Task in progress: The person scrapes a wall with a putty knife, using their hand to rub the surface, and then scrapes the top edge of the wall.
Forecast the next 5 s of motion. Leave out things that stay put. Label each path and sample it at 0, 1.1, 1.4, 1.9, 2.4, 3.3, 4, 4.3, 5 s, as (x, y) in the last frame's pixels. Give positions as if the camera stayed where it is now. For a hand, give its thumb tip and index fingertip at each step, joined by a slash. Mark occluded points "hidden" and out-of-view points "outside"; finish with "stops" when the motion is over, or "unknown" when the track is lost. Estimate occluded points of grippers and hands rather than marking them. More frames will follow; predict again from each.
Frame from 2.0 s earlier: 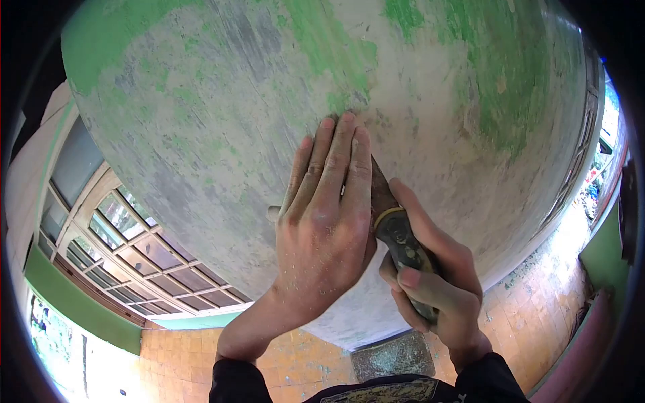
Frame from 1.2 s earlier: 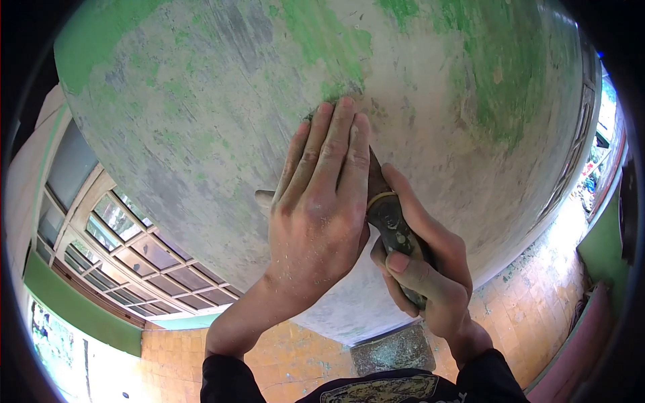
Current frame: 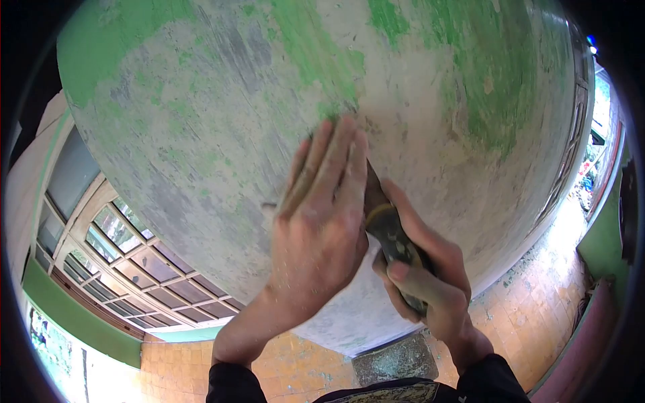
putty knife with black and yellow handle: (380, 213) (383, 206) (403, 273) (435, 342) (358, 292) (189, 157) (200, 169) (206, 168) (243, 323)
small gray roll of sandpaper: (270, 209) (267, 198) (299, 285) (292, 316) (288, 335) (252, 333) (264, 330) (267, 329) (253, 343)
left hand: (349, 199)/(353, 134) (350, 188)/(353, 120) (343, 294)/(364, 257) (309, 376)/(308, 381) (288, 319)/(256, 307) (253, 309)/(217, 285) (268, 312)/(238, 283) (271, 312)/(244, 283) (238, 333)/(249, 306)
right hand: (396, 272)/(387, 193) (399, 269)/(391, 183) (413, 305)/(403, 259) (430, 344)/(432, 340) (373, 305)/(362, 292) (238, 179)/(193, 121) (220, 182)/(209, 135) (224, 186)/(214, 133) (267, 341)/(242, 315)

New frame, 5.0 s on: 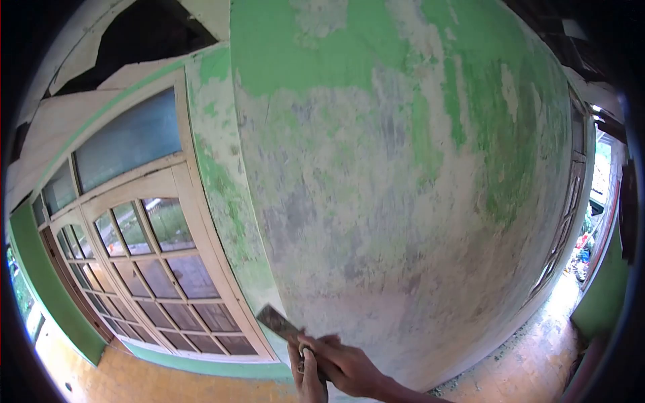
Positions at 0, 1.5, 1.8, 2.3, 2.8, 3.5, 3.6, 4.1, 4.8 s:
putty knife with black and yellow handle: (300, 342) (354, 25) (358, 52) (366, 31) (362, 25) (376, 57) (369, 35) (370, 57) (370, 42)
small gray roll of sandpaper: (302, 363) (457, 234) (464, 234) (467, 236) (470, 233) (468, 232) (468, 232) (466, 232) (477, 225)
left hand: (292, 350)/(302, 330) (373, 37)/(356, 13) (389, 44)/(380, 10) (400, 28)/(383, 7) (402, 26)/(377, 21) (410, 42)/(389, 23) (407, 30)/(387, 16) (404, 43)/(382, 26) (405, 34)/(384, 19)
right hand: (318, 361)/(304, 332) (462, 248)/(465, 218) (471, 245)/(471, 216) (474, 244)/(476, 214) (477, 241)/(478, 212) (476, 243)/(476, 212) (475, 243)/(476, 211) (474, 245)/(474, 212) (480, 241)/(488, 205)

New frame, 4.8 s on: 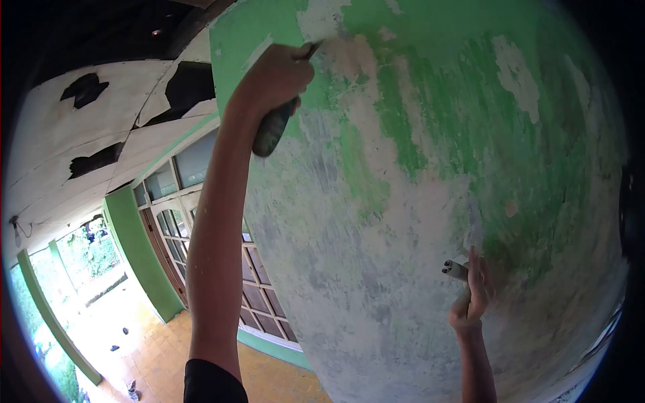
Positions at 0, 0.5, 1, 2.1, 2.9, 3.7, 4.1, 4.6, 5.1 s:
putty knife with black and yellow handle: (286, 98) (278, 78) (272, 73) (364, 294) (330, 299) (385, 10) outside outside outside
small gray roll of sandpaper: (457, 270) (459, 271) (459, 272) (355, 290) (305, 293) (257, 305) (262, 295) (266, 292) (270, 290)
left hand: (305, 77)/(311, 59) (303, 54)/(309, 42) (293, 51)/(301, 38) (381, 286)/(376, 272) (324, 275)/(320, 243) (262, 284)/(254, 262) (262, 270)/(256, 256) (272, 275)/(261, 259) (266, 275)/(258, 259)
right hand: (466, 291)/(471, 247) (469, 291)/(473, 249) (472, 291)/(473, 246) (394, 305)/(380, 279) (347, 316)/(342, 273) (376, 15)/outside (367, 3)/outside outside outside

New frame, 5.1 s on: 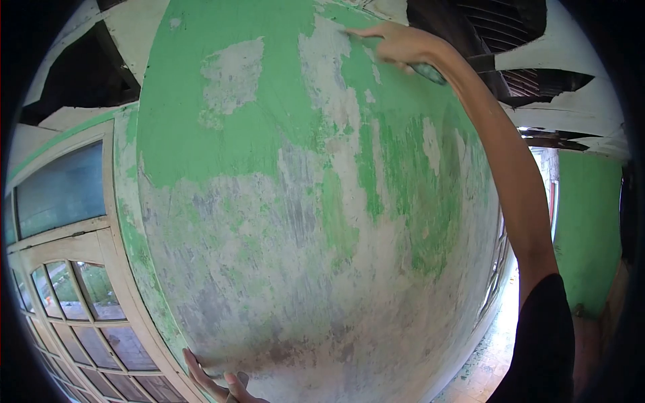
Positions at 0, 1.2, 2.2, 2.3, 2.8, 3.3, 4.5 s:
putty knife with black and yellow handle: (395, 53) (402, 50) (401, 42) (398, 37) (405, 36) (408, 43) (411, 57)
left hand: (227, 371)/(188, 353) (232, 367)/(193, 351) (240, 364)/(198, 348) (239, 363)/(197, 348) (237, 358)/(191, 345) (235, 359)/(198, 344) (239, 363)/(198, 348)
right hand: (386, 60)/(344, 32) (392, 54)/(357, 28) (395, 44)/(358, 21) (391, 40)/(356, 18) (395, 40)/(362, 18) (399, 44)/(360, 20) (405, 68)/(365, 40)

